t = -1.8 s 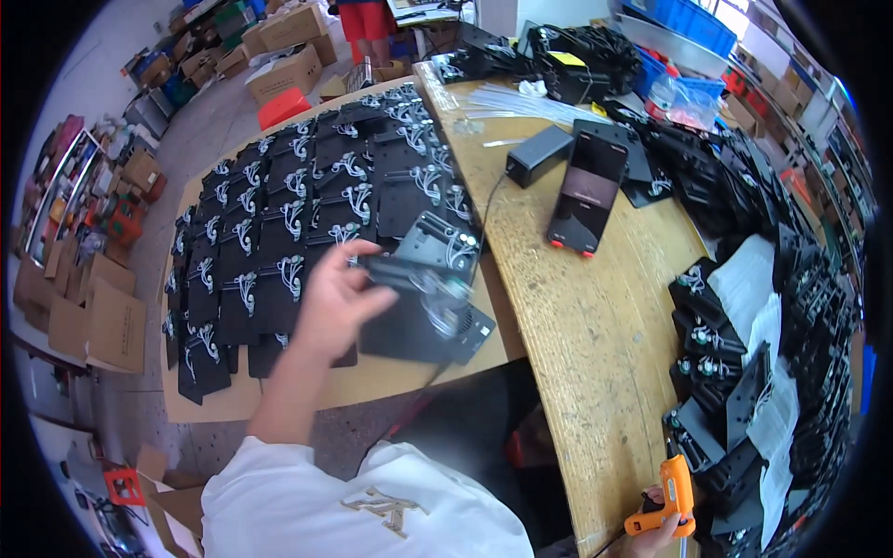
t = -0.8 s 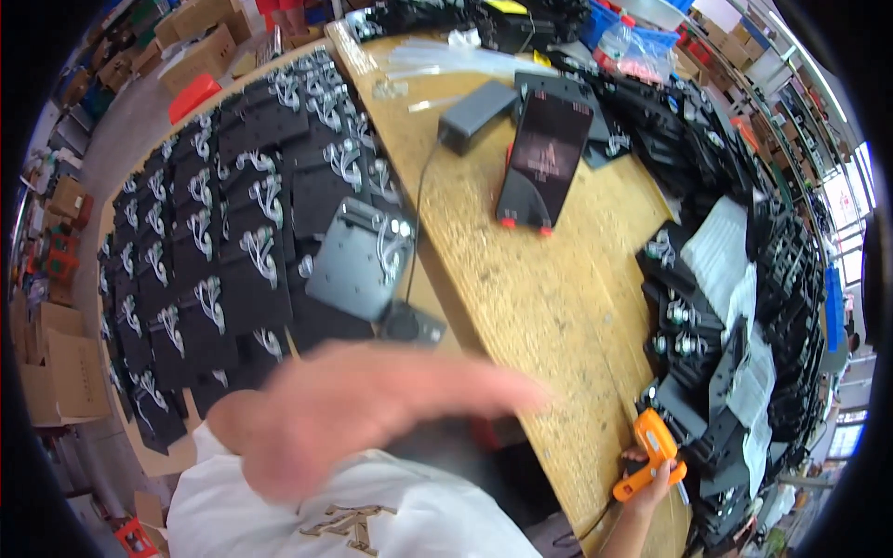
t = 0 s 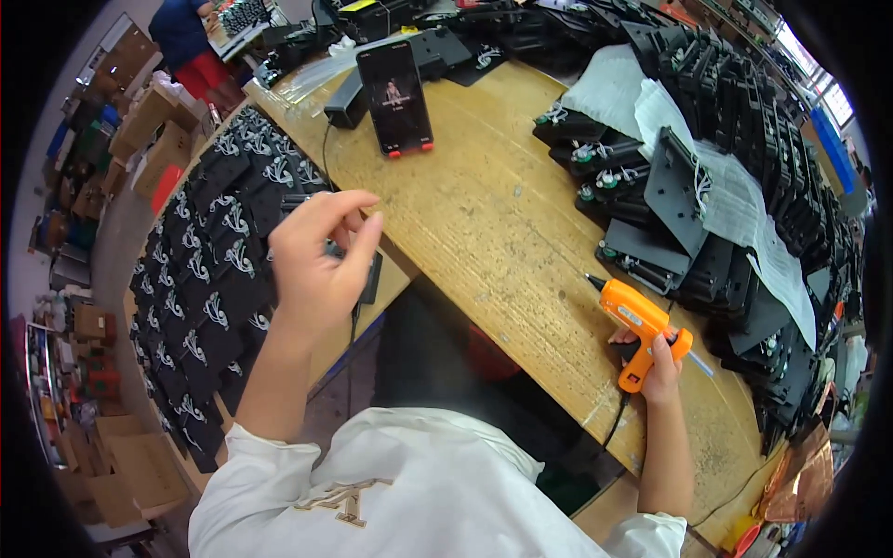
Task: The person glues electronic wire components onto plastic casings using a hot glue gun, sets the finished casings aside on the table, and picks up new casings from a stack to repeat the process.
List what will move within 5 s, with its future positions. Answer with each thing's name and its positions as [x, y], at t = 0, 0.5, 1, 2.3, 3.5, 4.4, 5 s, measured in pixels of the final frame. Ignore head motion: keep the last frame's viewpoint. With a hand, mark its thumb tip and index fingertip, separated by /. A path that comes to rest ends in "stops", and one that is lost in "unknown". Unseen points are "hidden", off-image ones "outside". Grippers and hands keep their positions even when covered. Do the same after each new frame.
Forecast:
orange hot glue gun: [642, 321] [628, 331] [628, 353] [626, 337] [607, 335] [612, 366] [594, 375]
black plastic casing with wires: [675, 191] [675, 191] [675, 191] [675, 191] [675, 191] [489, 297] [501, 292]
left hand: [372, 219]/[375, 209] [413, 147]/[415, 131] [421, 149]/[418, 126] [140, 479]/[138, 469] [616, 205]/[624, 167] [463, 353]/[478, 342] [472, 357]/[482, 344]
right hand: [658, 339]/[631, 324] [649, 351]/[624, 341] [641, 377]/[638, 349] [637, 370]/[640, 343] [608, 360]/[612, 360] [641, 379]/[614, 370] [598, 404]/[599, 380]

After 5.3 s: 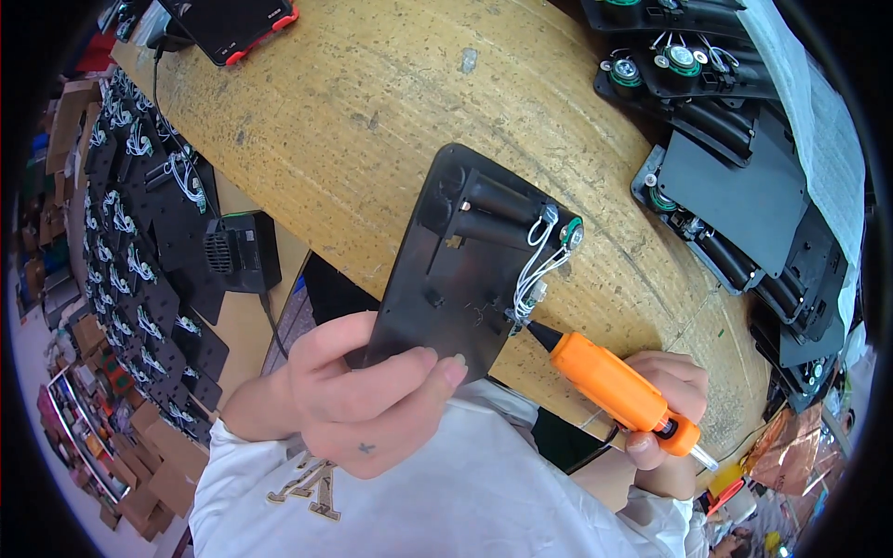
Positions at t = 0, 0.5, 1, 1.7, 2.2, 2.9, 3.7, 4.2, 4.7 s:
orange hot glue gun: [617, 388] [621, 380] [617, 377] [605, 383] [623, 374] [594, 371] [647, 366] [627, 373] [627, 372]
black plastic casing with wires: [467, 268] [460, 266] [457, 265] [447, 264] [450, 262] [442, 244] [434, 294] stops
left hand: [426, 381]/[437, 376] [419, 378]/[430, 375] [419, 371]/[425, 375] [425, 359]/[432, 362] [423, 348]/[421, 343] [412, 299]/[390, 289] [386, 283]/[389, 227] stops
right hand: [611, 454]/[620, 391] [622, 444]/[627, 391] [621, 436]/[629, 397] [605, 436]/[623, 398] [641, 446]/[624, 378] [582, 439]/[602, 379] [646, 431]/[638, 381] [636, 436]/[632, 388] [632, 435]/[633, 390]

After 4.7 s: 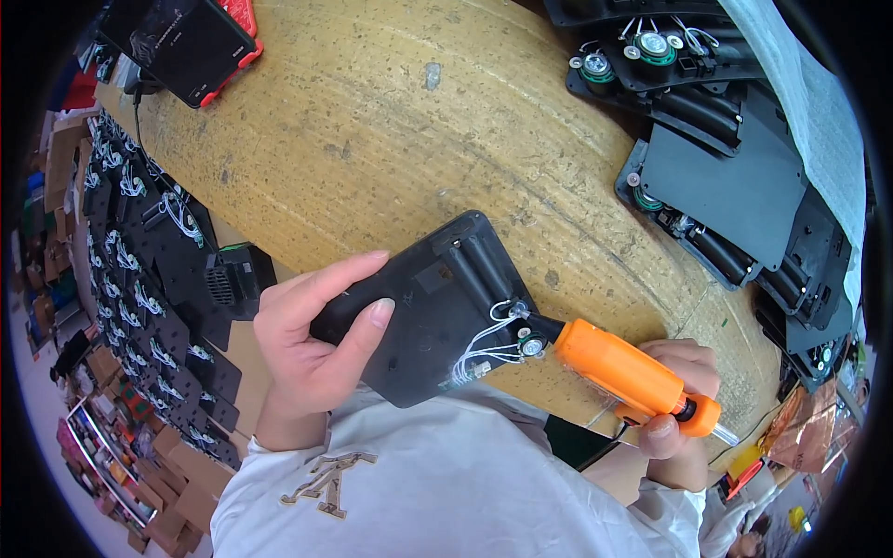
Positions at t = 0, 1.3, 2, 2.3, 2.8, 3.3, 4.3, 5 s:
orange hot glue gun: [628, 372] [618, 372] [623, 367] [620, 375] [603, 379] [596, 392] [616, 370] [670, 262]
black plastic casing with wires: [427, 308] [424, 306] [426, 306] [426, 306] [429, 309] [434, 313] [446, 315] [125, 226]
right hand: [634, 436]/[636, 389] [619, 438]/[631, 396] [624, 429]/[636, 393] [629, 449]/[634, 398] [586, 439]/[620, 394] [572, 460]/[617, 398] [606, 438]/[635, 395] [682, 295]/[692, 277]

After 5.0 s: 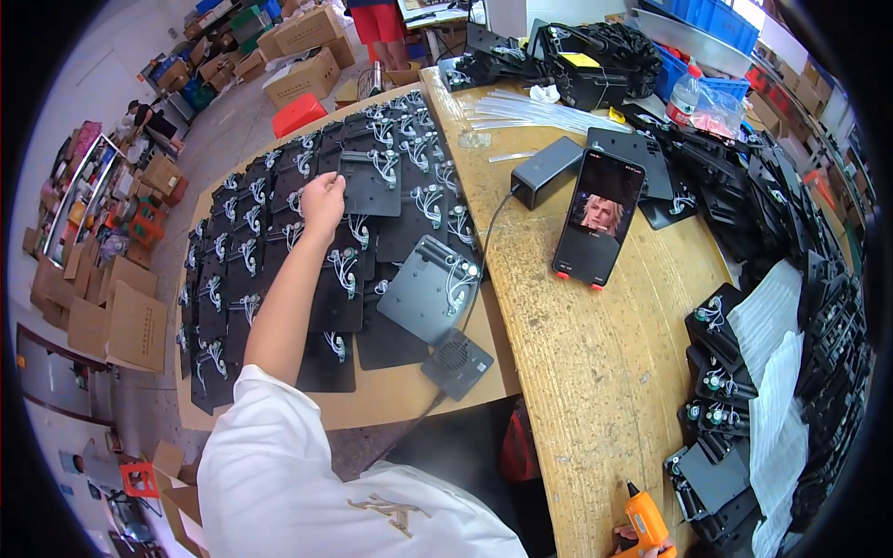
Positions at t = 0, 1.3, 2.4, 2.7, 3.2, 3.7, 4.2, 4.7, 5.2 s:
orange hot glue gun: [646, 523] [626, 523] [629, 532] stops
black plastic casing with wires: [370, 184] hidden hidden hidden [386, 191] stops
left hand: [344, 176]/[338, 173] [760, 334]/[753, 333] [732, 305]/[713, 305] [735, 327]/[714, 330] [739, 307]/[713, 320] [742, 297]/[719, 311] [738, 311]/[717, 322] [730, 303]/[705, 318] [728, 320]/[702, 332]
right hand: [642, 544]/[654, 537] [612, 545]/[627, 541] outside [594, 557]/outside outside [509, 535]/[507, 548] [509, 466]/[537, 453] [501, 448]/[524, 423] [497, 450]/[509, 433]

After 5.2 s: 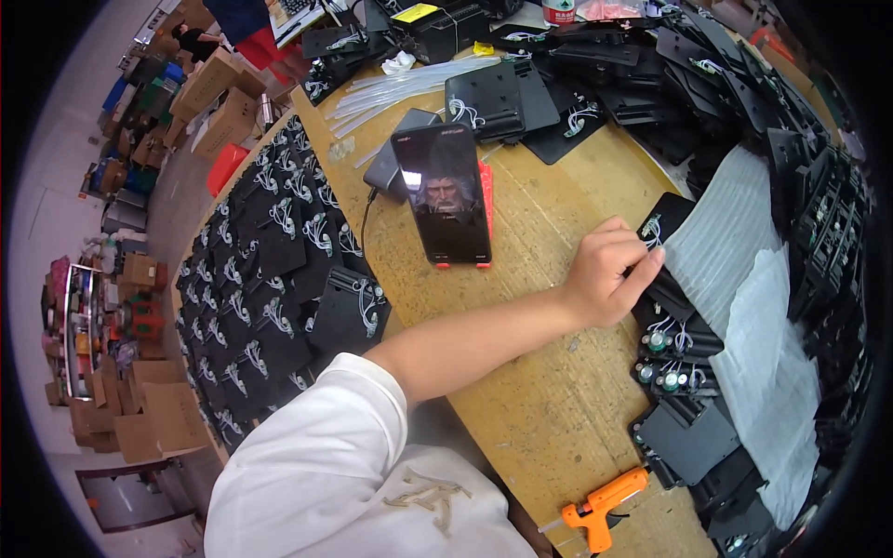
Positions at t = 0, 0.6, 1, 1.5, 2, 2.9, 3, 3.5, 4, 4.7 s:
left hand: [662, 250]/[633, 272] [679, 238]/[655, 254] [684, 223]/[662, 233] [679, 225]/[658, 239] [683, 234]/[659, 251] [660, 222]/[639, 240] [661, 222]/[639, 240] [626, 181]/[606, 201] [646, 206]/[621, 220] [664, 224]/[630, 235]
right hand: [496, 420]/[503, 400] [501, 517]/[507, 516] [646, 534]/[643, 536] [642, 537]/[643, 536] [656, 541]/[647, 532] unknown

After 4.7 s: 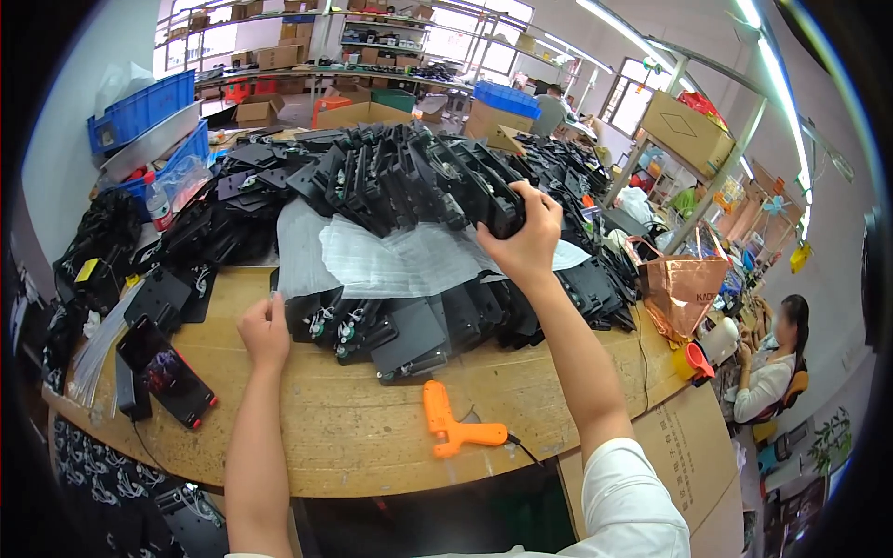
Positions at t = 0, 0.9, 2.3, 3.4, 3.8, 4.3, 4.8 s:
stack of black plastic casings: [481, 188] [376, 251] [244, 286] stops
black plastic casing with wires: hidden [429, 195] [384, 250] [384, 250] [403, 250] [317, 205] hidden
left hand: [281, 293]/[274, 319] [285, 295]/[280, 319] [347, 476]/[333, 465] [301, 451]/[300, 458] [306, 448]/[305, 458] stops
right hand: [490, 225]/[515, 186] [405, 292]/[377, 272] [253, 333]/[210, 309] [475, 247]/[500, 181] [424, 241]/[447, 210] [351, 192]/[369, 193] [346, 210]/[359, 160]

